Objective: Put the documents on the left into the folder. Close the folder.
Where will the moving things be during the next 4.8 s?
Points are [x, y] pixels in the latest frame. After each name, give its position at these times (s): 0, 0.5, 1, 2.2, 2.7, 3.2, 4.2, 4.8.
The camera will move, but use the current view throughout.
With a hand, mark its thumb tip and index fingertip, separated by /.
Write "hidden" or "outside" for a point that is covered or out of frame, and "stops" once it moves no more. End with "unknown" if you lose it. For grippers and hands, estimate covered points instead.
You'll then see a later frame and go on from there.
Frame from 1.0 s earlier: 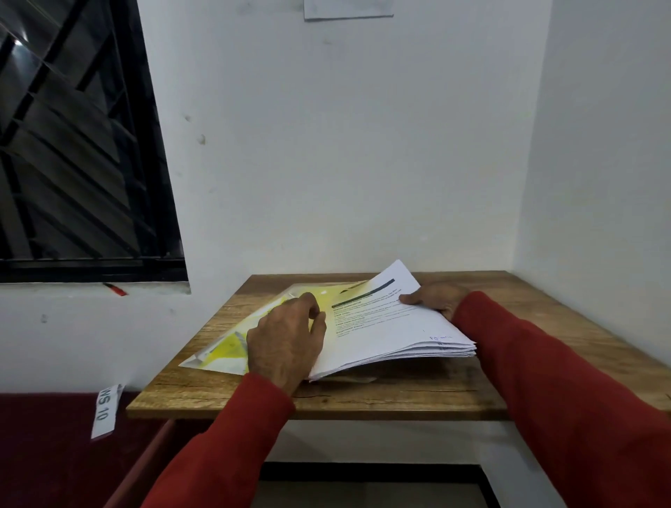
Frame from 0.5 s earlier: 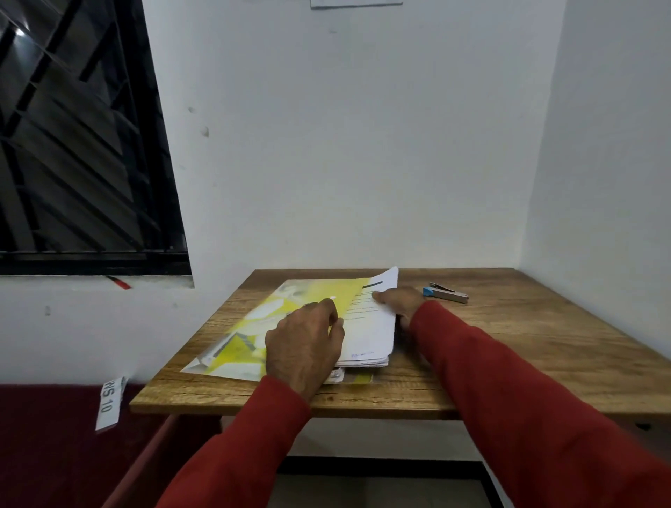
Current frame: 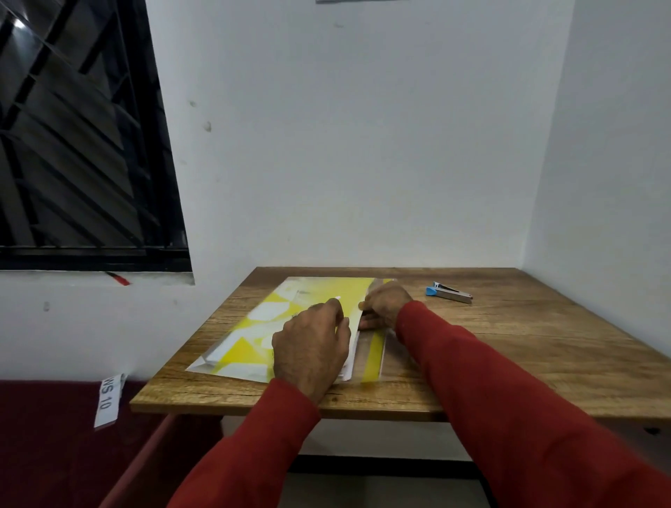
left hand: [348, 311]/[338, 316] [313, 314]/[308, 314] [311, 340]/[300, 323] [344, 338]/[334, 318] [344, 339]/[333, 319] [344, 337]/[331, 316] [345, 338]/[328, 315] [329, 318]/[335, 307]
right hand: [361, 309]/[362, 307] [351, 274]/[349, 276] [323, 312]/[326, 298] [370, 300]/[377, 299] [343, 293]/[345, 308] [351, 315]/[341, 315] [352, 318]/[341, 316] [361, 315]/[343, 310]

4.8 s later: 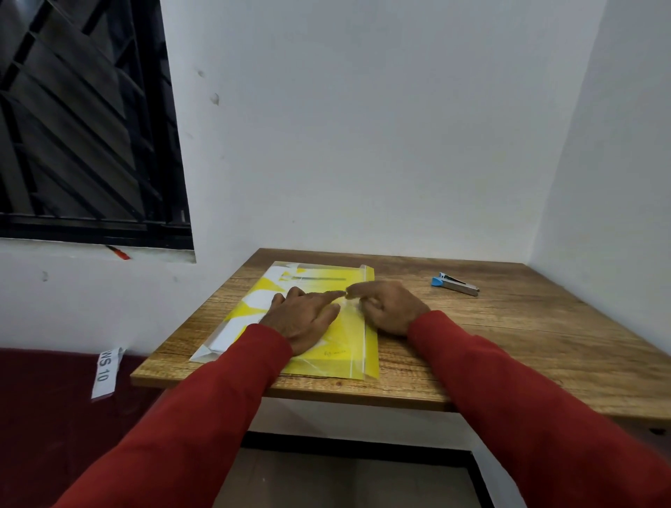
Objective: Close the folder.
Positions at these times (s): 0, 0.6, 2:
stack of white printed documents: [292, 313] [293, 304] [295, 279]
yellow translucent plastic folder: [300, 315] [301, 305] [300, 280]
blue and silver stapler: [455, 285] [455, 285] [434, 276]
left hand: [335, 303]/[341, 292] [335, 326]/[319, 304] [321, 290]/[314, 289]
right hand: [367, 301]/[349, 296] [350, 305]/[340, 296] [415, 274]/[422, 263]

